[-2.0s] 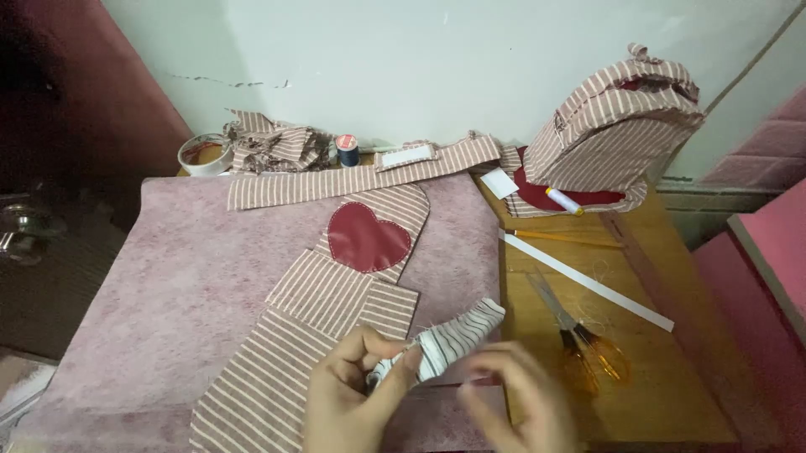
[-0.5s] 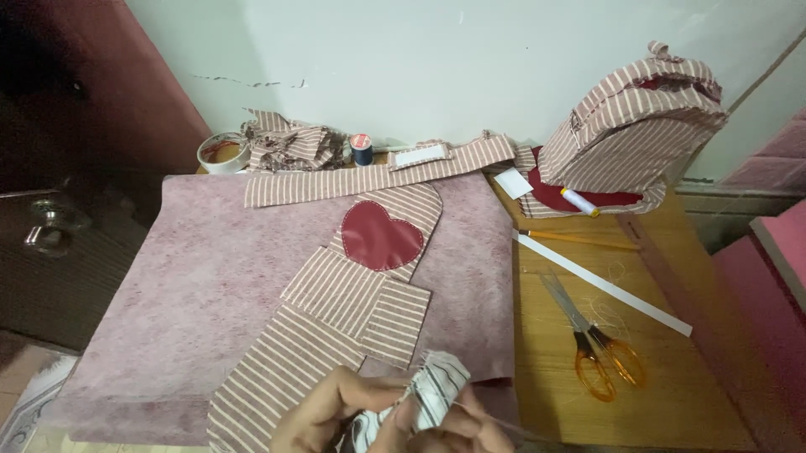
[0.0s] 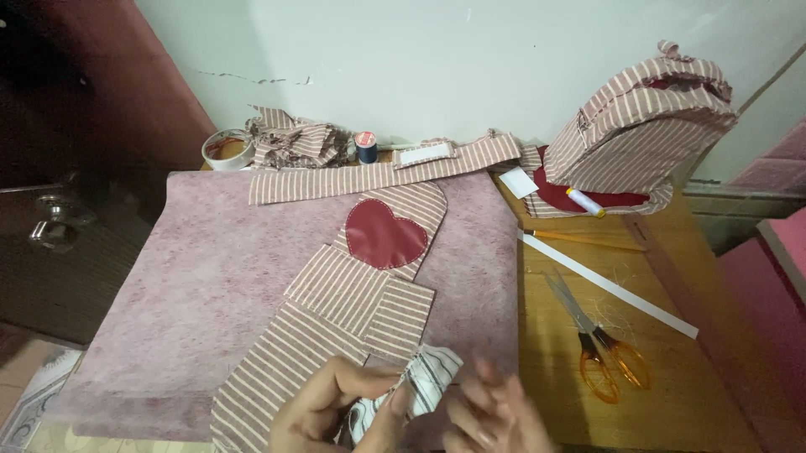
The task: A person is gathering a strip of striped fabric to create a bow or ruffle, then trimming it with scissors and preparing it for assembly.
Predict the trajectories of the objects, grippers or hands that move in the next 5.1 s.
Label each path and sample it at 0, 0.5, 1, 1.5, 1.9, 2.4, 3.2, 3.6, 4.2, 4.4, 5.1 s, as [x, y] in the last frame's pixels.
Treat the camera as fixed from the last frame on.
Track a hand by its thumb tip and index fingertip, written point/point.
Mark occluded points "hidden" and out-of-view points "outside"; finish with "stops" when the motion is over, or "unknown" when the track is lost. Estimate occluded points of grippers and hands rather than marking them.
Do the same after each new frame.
white fabric strip with dark stripes: [418, 385] [431, 384] [418, 383] [477, 413] [480, 416] [477, 413] [468, 414] [484, 401] [457, 426] [461, 436] [474, 444]
sewing needle with pale thread: hidden hidden [547, 347] [560, 373] [571, 394] [569, 362] hidden hidden hidden hidden hidden
left hand: [410, 387]/[401, 397] [431, 401]/[424, 411] [423, 379]/[417, 389] [469, 424]/[457, 422] [478, 425]/[466, 427] [470, 413]/[461, 410] [480, 412]/[473, 393] [475, 409]/[461, 404] [475, 429]/[449, 426] [478, 442]/[452, 439] [481, 442]/[457, 439]
right hand: [512, 384]/[485, 386] [514, 366]/[414, 364] [616, 330]/[565, 299] [551, 374]/[513, 327] [530, 409]/[549, 414] [669, 319]/[623, 316] [496, 406]/[576, 423] [528, 391]/[528, 387] [548, 422]/[560, 406] [526, 440]/[544, 432] [521, 450]/[550, 450]

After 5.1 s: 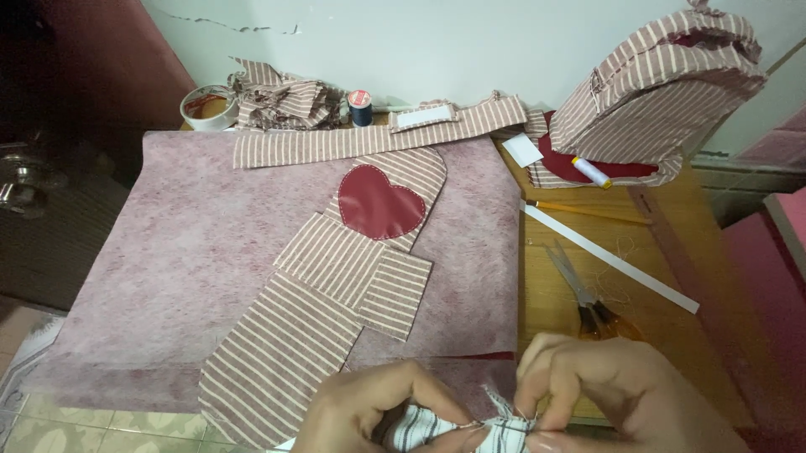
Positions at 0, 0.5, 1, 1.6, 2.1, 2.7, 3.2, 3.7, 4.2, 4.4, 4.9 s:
white fabric strip with dark stripes: [479, 433] [497, 386] [477, 414] [484, 429] [485, 418] [489, 405] [488, 422] [483, 411] [502, 387] [490, 396] [497, 381]
left hand: [486, 431]/[460, 428] [486, 391]/[496, 397] [489, 398]/[477, 400] [492, 422]/[479, 412] [480, 404]/[477, 399] [496, 389]/[488, 390] [487, 415]/[477, 389] [483, 404]/[473, 382] [492, 393]/[504, 403] [488, 408]/[475, 369] [481, 403]/[472, 392]
right hand: [529, 440]/[560, 440] [509, 395]/[533, 412] [519, 414]/[534, 427] [523, 428]/[551, 429] [524, 418]/[547, 426] [511, 403]/[532, 416] [526, 429]/[553, 437] [520, 416]/[545, 428] [512, 398]/[527, 410] [515, 397]/[525, 412] [524, 377]/[543, 401]

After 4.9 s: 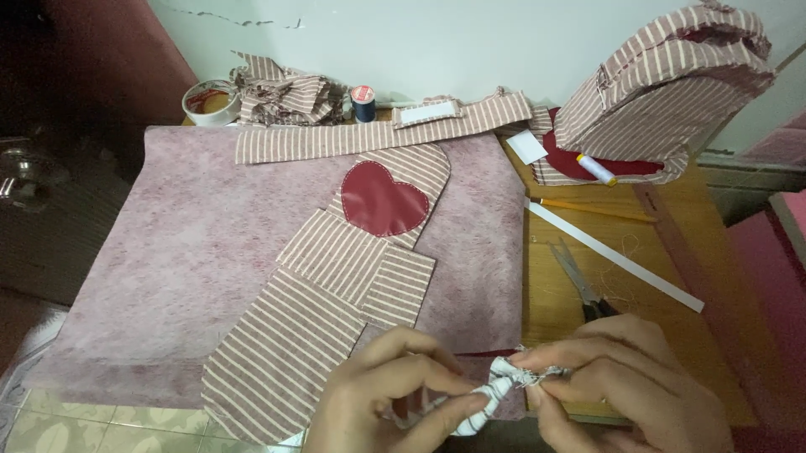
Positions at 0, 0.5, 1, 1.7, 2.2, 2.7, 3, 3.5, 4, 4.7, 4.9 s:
white fabric strip with dark stripes: [501, 380] [512, 358] [517, 360] [539, 343] [523, 344] [514, 355] [513, 359] [521, 358] [532, 361] [529, 402] [519, 405]
left hand: [486, 401]/[477, 391] [477, 370]/[477, 376] [501, 400]/[493, 403] [502, 376]/[512, 352] [476, 367]/[484, 349] [472, 356]/[450, 336] [471, 356]/[488, 349] [513, 362]/[505, 347] [522, 373]/[511, 366] [526, 404]/[513, 395] [518, 406]/[499, 394]
right hand: [529, 375]/[548, 400] [538, 360]/[557, 393] [539, 354]/[565, 397] [561, 338]/[578, 365] [564, 350]/[576, 362] [561, 369]/[583, 384] [560, 367]/[585, 385] [553, 368]/[569, 387] [549, 364]/[569, 392] [563, 418]/[599, 446] [567, 433]/[589, 437]

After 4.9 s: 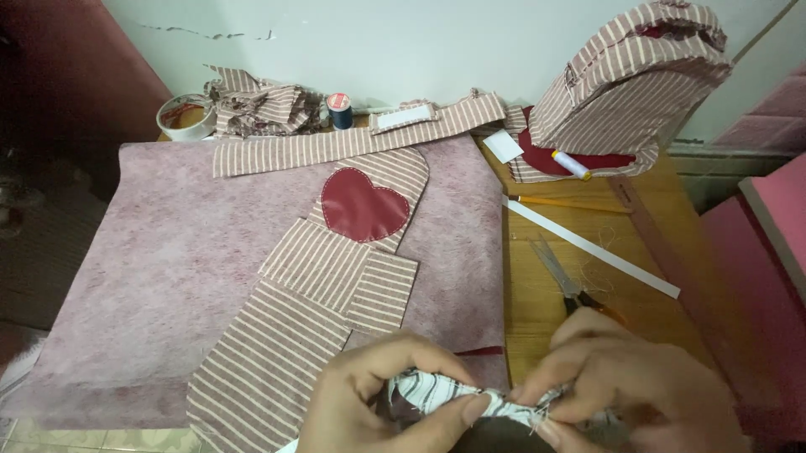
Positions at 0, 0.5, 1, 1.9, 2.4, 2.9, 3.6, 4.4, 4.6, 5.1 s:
white fabric strip with dark stripes: [494, 403] [495, 414] [511, 383] [491, 418] [490, 402] [511, 391] [493, 425] [493, 422] [507, 403] [502, 400]
left hand: [491, 405]/[473, 394] [495, 415]/[475, 404] [480, 374]/[503, 387] [486, 410]/[476, 401] [479, 397]/[467, 388] [484, 400]/[502, 393] [490, 423]/[484, 409] [478, 413]/[471, 401] [480, 416]/[482, 401] [461, 423]/[482, 398]
right hand: [541, 427]/[562, 430] [532, 423]/[570, 426] [510, 392]/[533, 408] [524, 426]/[550, 429] [511, 405]/[538, 417] [511, 400]/[534, 416] [524, 436]/[546, 438] [519, 429]/[554, 432] [514, 409]/[538, 420] [523, 397]/[548, 422]

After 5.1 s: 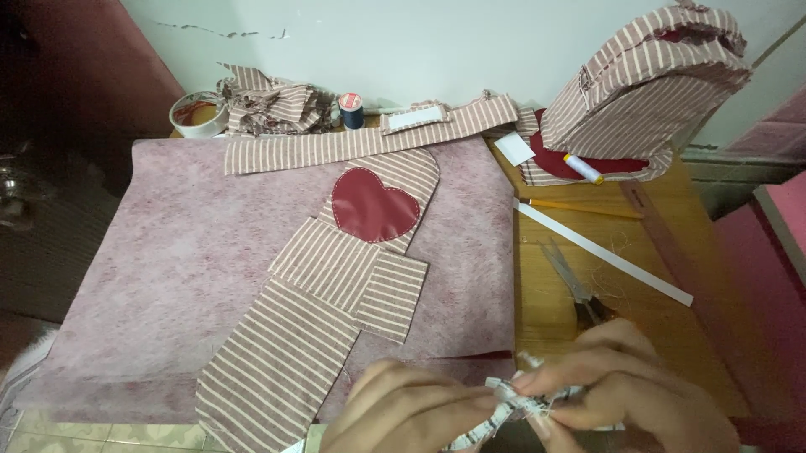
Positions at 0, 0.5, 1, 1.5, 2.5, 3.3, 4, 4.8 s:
white fabric strip with dark stripes: [516, 404] [505, 405] [502, 425] [505, 413] [500, 429] [501, 407] [499, 415] [504, 431]
left hand: [477, 426]/[497, 402] [505, 407]/[489, 389] [497, 413]/[484, 398] [491, 405]/[482, 394] [489, 419]/[476, 403] [473, 419]/[477, 393] [477, 407]/[474, 395] [489, 440]/[486, 412]
right hand: [537, 401]/[563, 428] [537, 425]/[565, 437] [538, 440]/[567, 440] [528, 418]/[559, 428] [528, 434]/[557, 447] [519, 409]/[549, 420] [521, 414]/[539, 424] [529, 439]/[539, 429]

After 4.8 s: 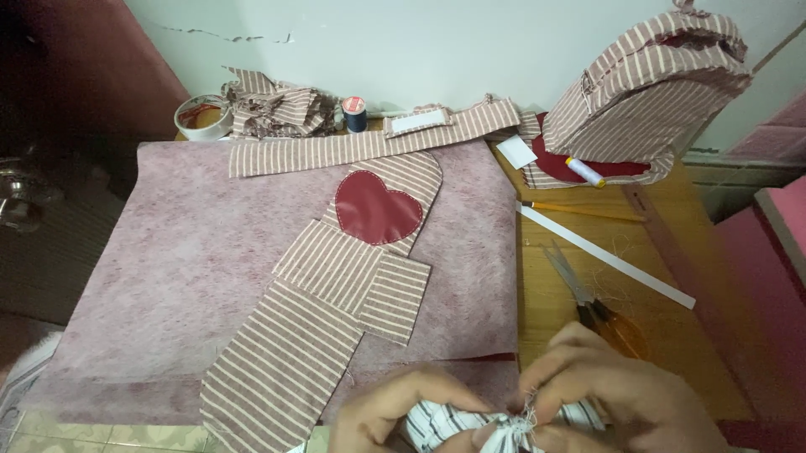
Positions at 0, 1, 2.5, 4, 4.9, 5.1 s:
white fabric strip with dark stripes: [506, 430] [502, 425] [528, 426] [513, 433] [507, 434] [502, 433]
left hand: [492, 439]/[489, 412] [481, 419]/[466, 414] [461, 446]/[481, 406] outside/[502, 428] [457, 445]/[483, 409] [448, 442]/[481, 411]
right hand: [532, 438]/[541, 429] [535, 418]/[547, 416] [617, 417]/[623, 351] [625, 448]/[583, 450] [581, 416]/[556, 419] [589, 448]/outside

